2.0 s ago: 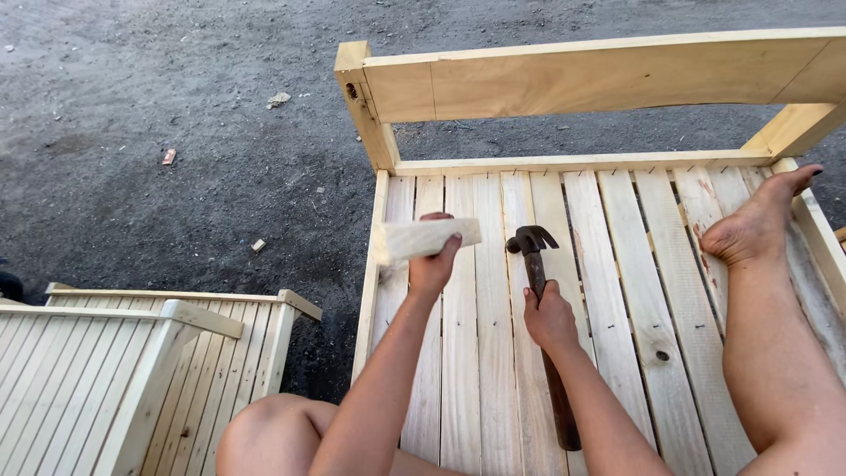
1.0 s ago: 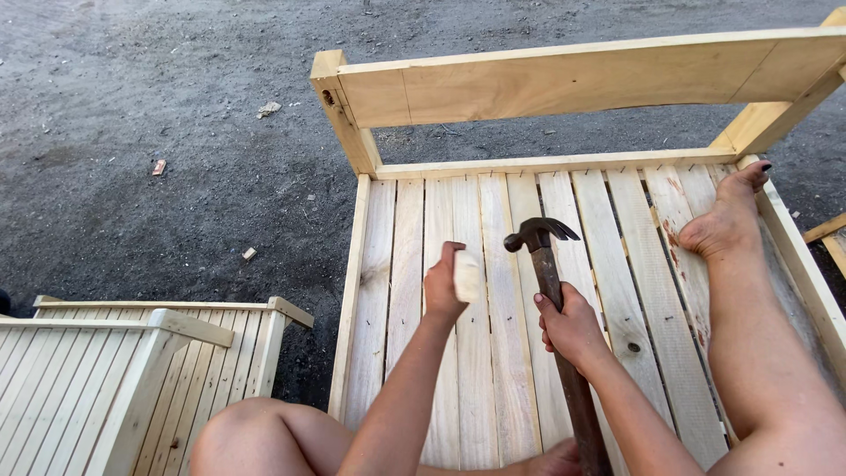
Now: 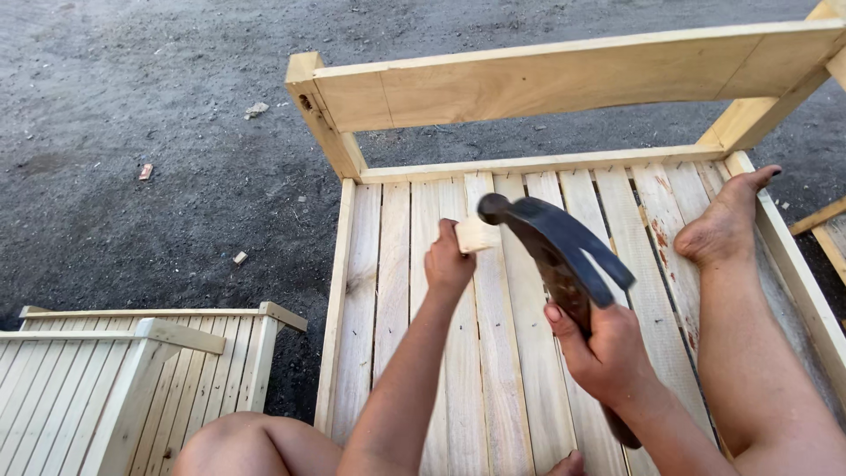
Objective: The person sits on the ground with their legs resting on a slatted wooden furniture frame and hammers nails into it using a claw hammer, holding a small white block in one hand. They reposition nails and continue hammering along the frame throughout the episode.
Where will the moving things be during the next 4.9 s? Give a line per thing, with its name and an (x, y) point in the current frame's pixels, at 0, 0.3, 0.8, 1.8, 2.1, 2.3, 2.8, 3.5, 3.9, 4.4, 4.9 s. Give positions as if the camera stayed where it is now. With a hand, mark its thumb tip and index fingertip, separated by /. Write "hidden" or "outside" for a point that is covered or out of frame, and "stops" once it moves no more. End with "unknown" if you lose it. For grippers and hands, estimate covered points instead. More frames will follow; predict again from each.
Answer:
claw hammer with dark wooden handle: (571, 294) (567, 312) (618, 299) (487, 317) (436, 345) (434, 348) (515, 324) (510, 300) (496, 235) (498, 219) (497, 228)
pale wooden wedge block: (476, 237) (501, 227) (493, 234) (403, 252) (400, 256) (414, 260) (425, 268) (448, 274) (437, 255) (433, 234) (431, 229)
left hand: (468, 245)/(455, 228) (486, 249)/(469, 229) (476, 249)/(465, 228) (433, 251)/(421, 234) (428, 253)/(416, 240) (440, 254)/(426, 241) (444, 262)/(430, 242) (454, 269)/(439, 238) (447, 258)/(438, 232) (447, 248)/(436, 235) (447, 248)/(438, 236)
right hand: (547, 310)/(558, 311) (551, 326)/(560, 322) (585, 304)/(585, 314) (475, 331)/(492, 330) (428, 358)/(445, 344) (427, 359)/(445, 344) (495, 329)/(506, 331) (492, 276)/(502, 277) (479, 213)/(492, 214) (481, 195)/(496, 200) (479, 203)/(492, 210)

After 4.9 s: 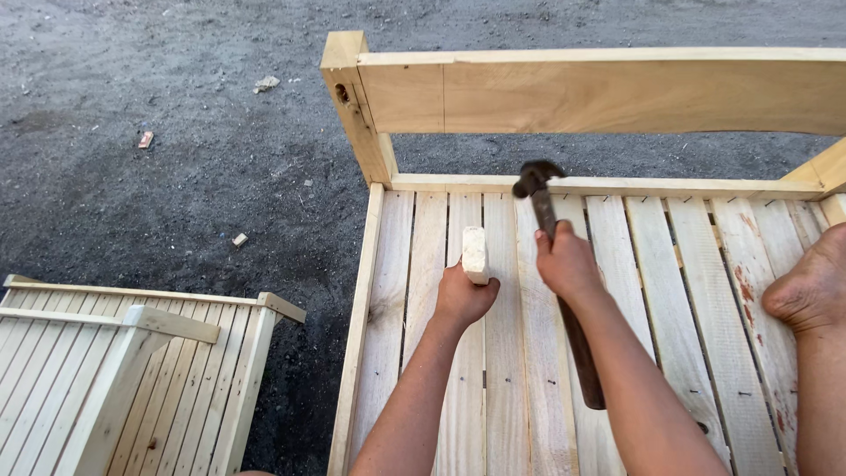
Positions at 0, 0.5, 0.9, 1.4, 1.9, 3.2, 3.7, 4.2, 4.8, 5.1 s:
claw hammer with dark wooden handle: (558, 264) (548, 273) (562, 276) (545, 260) (535, 275) (538, 261) (547, 263) (550, 255) (532, 266) (565, 311)
pale wooden wedge block: (475, 257) (456, 249) (473, 256) (504, 282) (509, 282) (485, 269) (482, 270) (485, 268) (486, 272) (488, 281)
left hand: (493, 282)/(482, 265) (485, 279)/(479, 280) (491, 282)/(479, 272) (508, 289)/(487, 264) (512, 293)/(489, 268) (493, 290)/(484, 265) (493, 294)/(482, 271) (492, 289)/(483, 267) (493, 293)/(481, 264) (501, 294)/(487, 259)
right hand: (538, 233)/(552, 241) (528, 239)/(543, 246) (541, 242)/(553, 254) (529, 237)/(546, 243) (519, 247)/(538, 255) (520, 235)/(536, 240) (531, 236)/(547, 241) (535, 229)/(551, 233) (516, 233)/(533, 236) (540, 277)/(546, 288)

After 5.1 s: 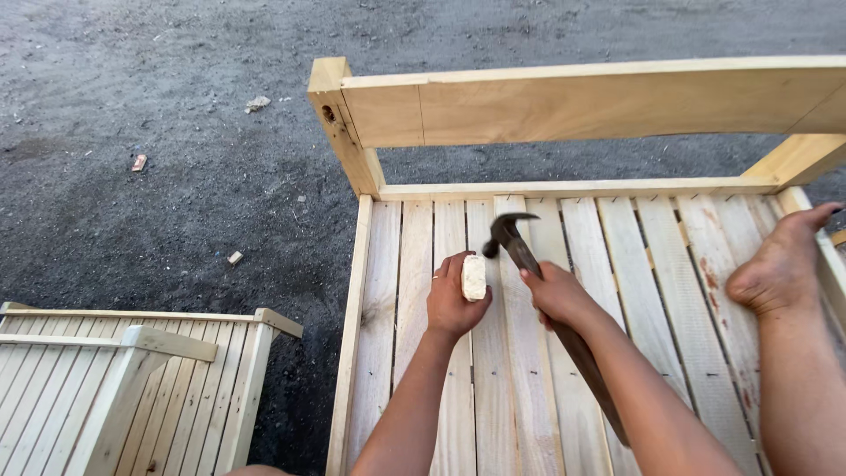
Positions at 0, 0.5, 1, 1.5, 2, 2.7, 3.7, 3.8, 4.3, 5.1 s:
claw hammer with dark wooden handle: (546, 301) (635, 405) (658, 379) (626, 346) (622, 326) (518, 255) (622, 349) (589, 341) (546, 347) (549, 346)
pale wooden wedge block: (473, 278) (463, 351) (484, 258) (523, 270) (448, 259) (461, 262) (495, 274) (495, 274) (482, 266) (481, 253)
left hand: (486, 289)/(472, 257) (488, 337)/(479, 313) (505, 280)/(494, 282) (536, 283)/(513, 270) (474, 269)/(471, 266) (485, 276)/(475, 272) (512, 292)/(491, 271) (511, 292)/(489, 271) (506, 289)/(492, 286) (503, 278)/(492, 277)
right hand: (522, 272)/(528, 281) (615, 359)/(610, 372) (643, 397)/(648, 388) (613, 362)/(647, 358) (599, 333)/(626, 335) (502, 276)/(544, 266) (598, 309)/(611, 329) (572, 302)/(579, 317) (532, 322)/(548, 331) (535, 337)/(553, 328)

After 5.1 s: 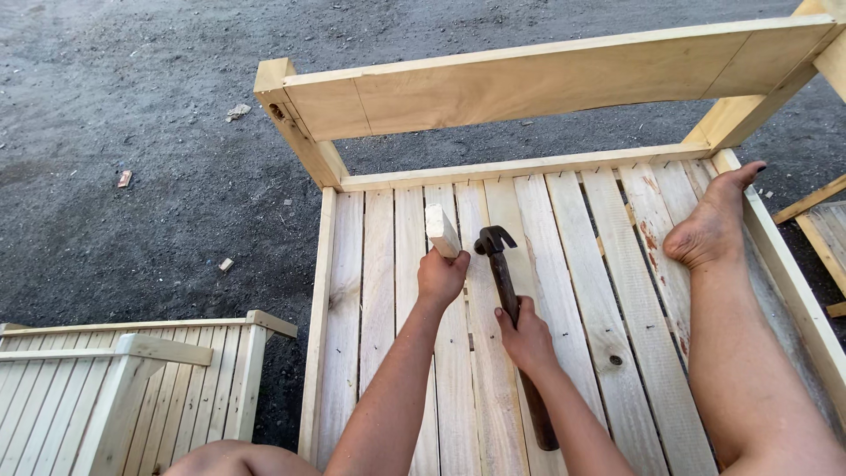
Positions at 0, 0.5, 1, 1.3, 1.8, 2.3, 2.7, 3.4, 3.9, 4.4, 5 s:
claw hammer with dark wooden handle: (513, 317) (512, 318) (513, 263) (495, 234) (501, 243) (500, 249) (493, 238) (506, 228) (507, 248) (513, 264) (509, 256)
pale wooden wedge block: (443, 233) (444, 231) (450, 231) (450, 226) (451, 224) (453, 223) (454, 224) (452, 223) (450, 280) (445, 259) (397, 274)
left hand: (465, 255)/(456, 256) (466, 254)/(455, 251) (470, 252)/(459, 251) (469, 248)/(458, 248) (468, 246)/(458, 245) (468, 246)/(459, 246) (469, 246)/(459, 247) (468, 247)/(451, 234) (465, 270)/(454, 256) (469, 240)/(451, 224) (434, 216)/(431, 213)
right hand: (499, 309)/(517, 300) (499, 319)/(512, 313) (501, 249)/(508, 264) (484, 218)/(497, 234) (488, 224)/(496, 241) (485, 228)/(494, 245) (480, 212)/(494, 227) (491, 209)/(500, 229) (497, 237)/(509, 249) (500, 254)/(517, 264) (498, 250)/(513, 260)

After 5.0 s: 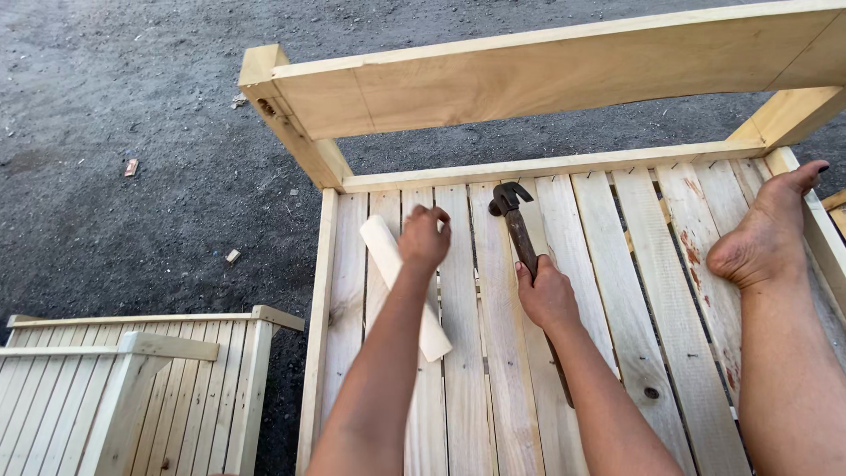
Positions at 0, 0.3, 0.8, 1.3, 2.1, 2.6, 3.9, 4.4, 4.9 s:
left hand: (447, 225)/(444, 220) (473, 227)/(467, 221) (469, 226)/(463, 219) (461, 217)/(452, 212) (471, 222)/(466, 222) (463, 218)/(458, 218) (462, 214)/(456, 214) (473, 217)/(462, 206) (462, 210)/(456, 210)

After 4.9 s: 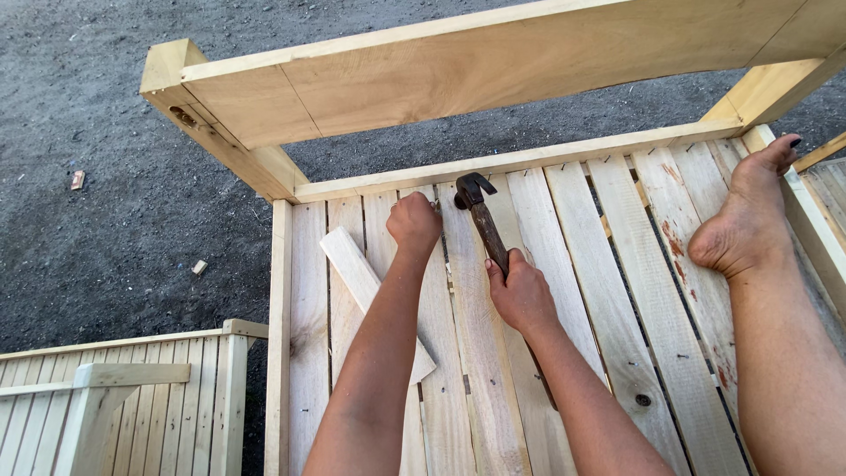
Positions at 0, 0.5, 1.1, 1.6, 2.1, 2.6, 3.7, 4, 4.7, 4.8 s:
claw hammer with dark wooden handle: (504, 268) (504, 268) (501, 264) (503, 267) (502, 264) (610, 314) (571, 371) stops
pale wooden wedge block: (375, 303) (375, 303) (375, 303) (375, 303) (380, 303) (393, 279) (736, 367) outside (789, 334) (788, 324)
left hand: (431, 211)/(424, 211) (400, 210)/(395, 212) (410, 212)/(409, 199) (410, 183)/(406, 170) (370, 253)/(296, 234) (386, 219)/(361, 214) (758, 363)/(751, 341) outside outside outside
right hand: (490, 262)/(505, 275) (489, 262)/(507, 273) (489, 260)/(507, 272) (489, 260)/(507, 272) (490, 260)/(507, 269) (579, 296)/(584, 304) (773, 420)/(790, 386) outside outside outside

